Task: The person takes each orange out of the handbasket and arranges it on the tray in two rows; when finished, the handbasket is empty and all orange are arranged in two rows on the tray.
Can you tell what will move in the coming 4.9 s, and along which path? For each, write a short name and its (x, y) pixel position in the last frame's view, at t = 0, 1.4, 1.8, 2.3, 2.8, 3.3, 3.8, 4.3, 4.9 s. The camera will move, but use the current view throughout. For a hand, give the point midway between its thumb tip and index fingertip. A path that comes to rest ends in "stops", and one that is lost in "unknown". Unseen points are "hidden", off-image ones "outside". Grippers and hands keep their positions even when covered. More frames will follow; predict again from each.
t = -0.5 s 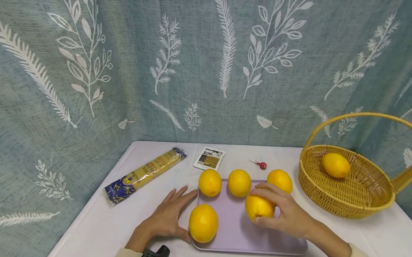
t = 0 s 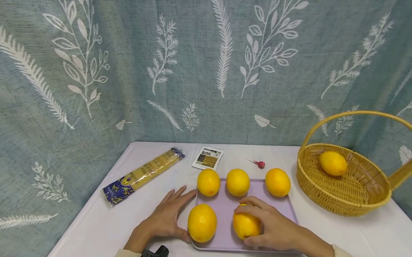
orange: (247, 223) (244, 225) (243, 225) (241, 224) (235, 223) stops
orange: (333, 163) (333, 163) (333, 163) (333, 163) (333, 163) (332, 160) (340, 164) (342, 173) (335, 168)
right hand: (230, 224) (231, 218) (230, 216) (238, 200) (283, 169) (308, 155) (321, 156) (320, 166) (311, 160)

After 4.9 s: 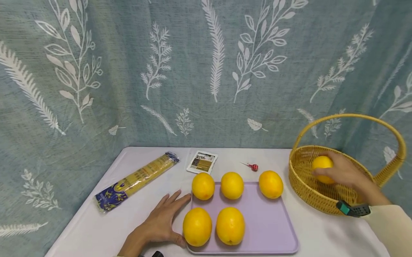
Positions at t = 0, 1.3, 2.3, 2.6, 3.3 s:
orange: (325, 169) (291, 216) (288, 225) (289, 228) (280, 229)
right hand: (303, 162) (268, 209) (272, 211) (273, 213) (268, 215)

